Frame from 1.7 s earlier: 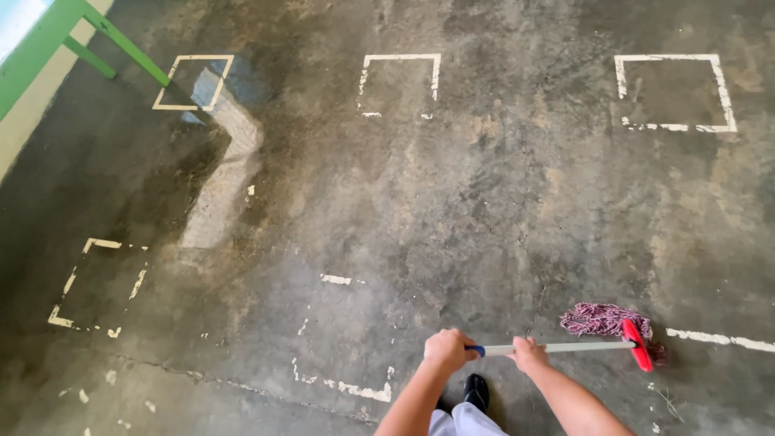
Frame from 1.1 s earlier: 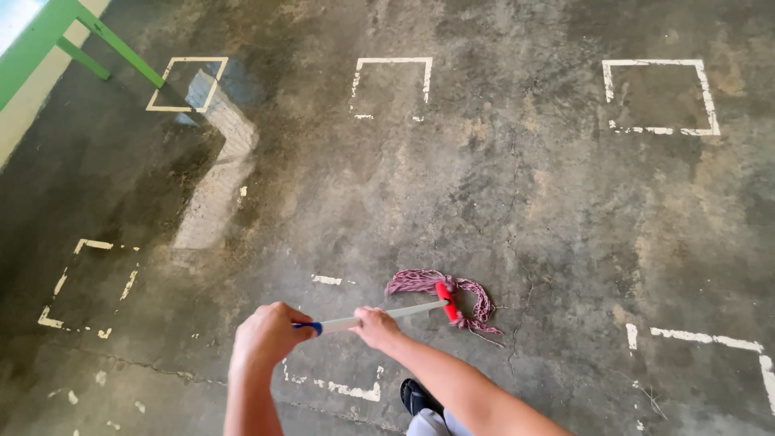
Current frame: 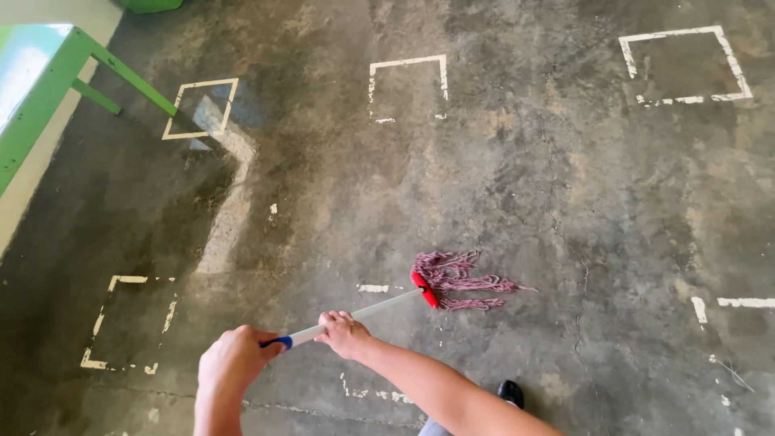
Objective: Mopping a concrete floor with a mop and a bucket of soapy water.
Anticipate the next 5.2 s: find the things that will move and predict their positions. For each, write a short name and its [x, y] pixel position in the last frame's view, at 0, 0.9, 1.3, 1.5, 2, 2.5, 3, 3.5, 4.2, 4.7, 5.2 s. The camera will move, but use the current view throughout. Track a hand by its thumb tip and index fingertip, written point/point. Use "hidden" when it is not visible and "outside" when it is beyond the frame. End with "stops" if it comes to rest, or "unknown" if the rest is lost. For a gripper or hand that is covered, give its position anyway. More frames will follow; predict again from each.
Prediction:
string mop with red head and gray handle: [369, 310] [517, 314] [367, 323] [418, 317] [493, 306] [262, 316] [437, 300] [333, 282] [389, 269] [320, 272] [189, 267]
left hand: [287, 348]/[282, 338] [416, 357]/[412, 341] [305, 370]/[299, 356] [338, 353]/[335, 336] [402, 352]/[402, 337] [159, 380]/[159, 367] [349, 341]/[350, 329] [231, 334]/[232, 323] [302, 290]/[304, 279] [221, 300]/[227, 290] [92, 291]/[99, 279]
right hand: [318, 336]/[328, 325] [447, 342]/[452, 329] [329, 347]/[335, 336] [368, 338]/[377, 331] [442, 338]/[444, 325] [225, 356]/[232, 347] [401, 327]/[402, 321] [295, 320]/[294, 318] [354, 290]/[358, 276] [292, 300]/[297, 286] [169, 288]/[179, 282]

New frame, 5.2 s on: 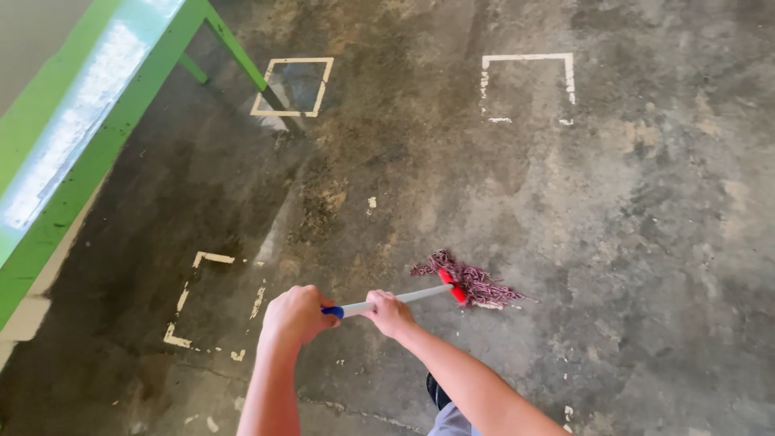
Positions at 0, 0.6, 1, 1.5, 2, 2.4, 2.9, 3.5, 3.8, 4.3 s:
string mop with red head and gray handle: [407, 297] [598, 352] [399, 327] [530, 319] [408, 308] [288, 297] [470, 292] [273, 263] [336, 257] [370, 258]
left hand: [336, 324]/[336, 308] [499, 375]/[499, 362] [342, 353]/[328, 353] [440, 343]/[435, 334] [322, 332]/[317, 326] [201, 322]/[201, 311] [384, 327]/[390, 316] [218, 285]/[211, 283] [261, 272]/[258, 264] [282, 289]/[286, 282]
right hand: [363, 311]/[372, 306] [528, 363]/[535, 352] [358, 342]/[367, 334] [472, 337]/[477, 321] [365, 327]/[369, 314] [255, 312]/[261, 304] [431, 318]/[434, 304] [257, 283]/[261, 276] [309, 272]/[314, 267] [345, 290]/[341, 276]

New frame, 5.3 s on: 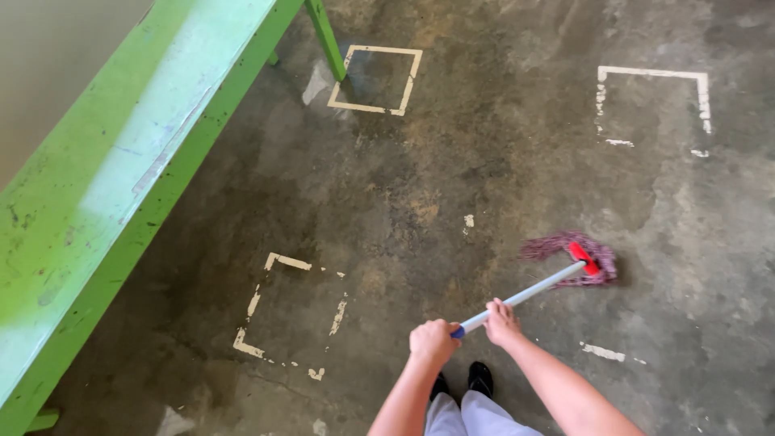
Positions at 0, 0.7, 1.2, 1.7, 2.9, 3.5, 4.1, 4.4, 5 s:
string mop with red head and gray handle: [533, 291] [381, 297] [504, 269] [260, 273] [314, 284] [222, 278] [249, 307] [200, 322] [436, 382]
left hand: [456, 347]/[455, 330] [310, 332]/[307, 319] [427, 327]/[426, 318] [173, 335]/[175, 321] [206, 333]/[213, 318] [119, 303]/[131, 288] [126, 336]/[133, 323] [87, 334]/[86, 329] [338, 386]/[341, 377]
right hand: [481, 325]/[485, 305] [339, 319]/[347, 310] [455, 307]/[462, 286] [229, 316]/[236, 301] [283, 320]/[287, 309] [204, 290]/[213, 286] [221, 325]/[227, 319] [178, 333]/[189, 329] [400, 381]/[412, 370]

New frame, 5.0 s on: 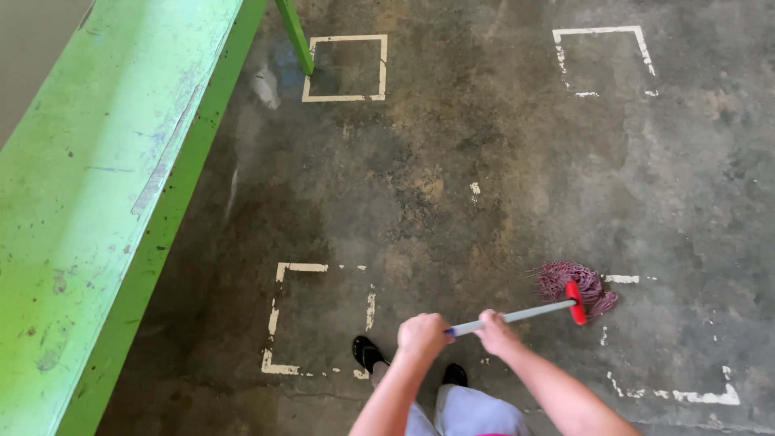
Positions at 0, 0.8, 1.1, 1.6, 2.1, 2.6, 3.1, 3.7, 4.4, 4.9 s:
string mop with red head and gray handle: [526, 314] [477, 312] [361, 331] [207, 388] [351, 342] [221, 375] [295, 370] [277, 374] [501, 313] [478, 316]
left hand: [451, 337]/[448, 329] [390, 344]/[390, 333] [249, 377]/[248, 364] outside [255, 364]/[256, 354] outside [171, 421]/[174, 407] outside [432, 313]/[426, 312] [384, 305]/[383, 314]
right hand: [475, 331]/[483, 319] [425, 328]/[433, 317] [313, 354]/[321, 342] [159, 423]/[175, 410] [321, 352]/[327, 345] [169, 424]/[178, 412] [256, 389]/[261, 382] [228, 414]/[235, 404] [459, 314]/[465, 302] [420, 324]/[429, 316]

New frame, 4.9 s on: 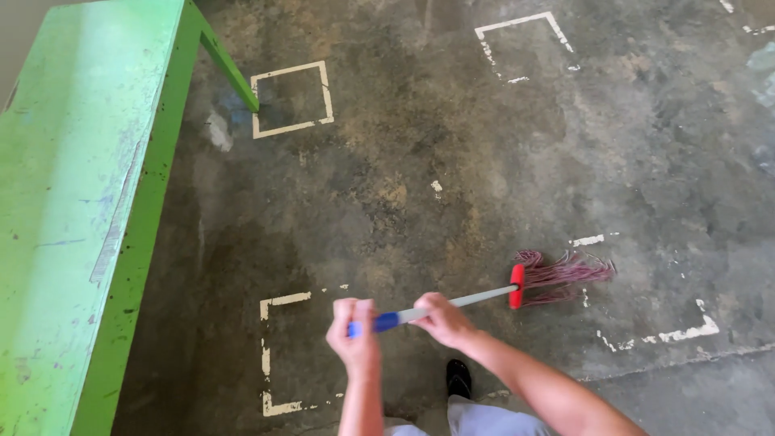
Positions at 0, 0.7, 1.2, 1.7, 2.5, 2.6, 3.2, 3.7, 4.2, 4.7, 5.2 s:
string mop with red head and gray handle: [463, 300] [515, 297] [467, 303] [393, 319] [484, 305] [471, 314] [608, 266] [586, 271] [592, 293] [558, 290] [694, 279]
left hand: [370, 305]/[370, 314] [431, 304]/[440, 319] [374, 329]/[383, 339] [249, 354]/[270, 377] [397, 342]/[390, 343] [369, 351]/[366, 360] [527, 267]/[537, 281] [518, 270]/[531, 278] [501, 300]/[514, 302] [486, 270]/[488, 278] [628, 275]/[626, 285]
right hand: [412, 322]/[419, 313] [471, 312]/[470, 305] [418, 332]/[419, 317] [335, 353]/[345, 344] [430, 345]/[437, 339] [415, 353]/[425, 347] [536, 283]/[548, 289] [526, 281]/[532, 290] [524, 310]/[523, 314] [496, 302]/[495, 306] [608, 302]/[611, 291]

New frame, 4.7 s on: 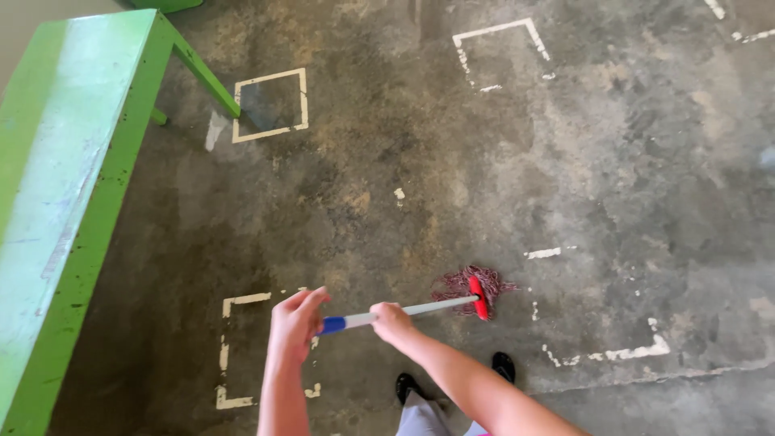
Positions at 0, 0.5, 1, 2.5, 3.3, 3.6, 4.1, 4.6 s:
string mop with red head and gray handle: [418, 309] [570, 297] [460, 298] [607, 241] [601, 293] [666, 291] [580, 295] [720, 262]
left hand: [322, 292]/[328, 300] [492, 294]/[492, 303] [375, 300]/[376, 307] [555, 274]/[553, 282] [519, 284]/[516, 289] [603, 304]/[597, 309] [512, 289]/[504, 293] [648, 285]/[643, 278]
right hand: [375, 317]/[375, 320] [507, 316]/[511, 304] [406, 328]/[409, 321] [557, 283]/[560, 264] [540, 310]/[542, 301] [597, 318]/[602, 302] [521, 321]/[523, 315] [630, 289]/[632, 275]

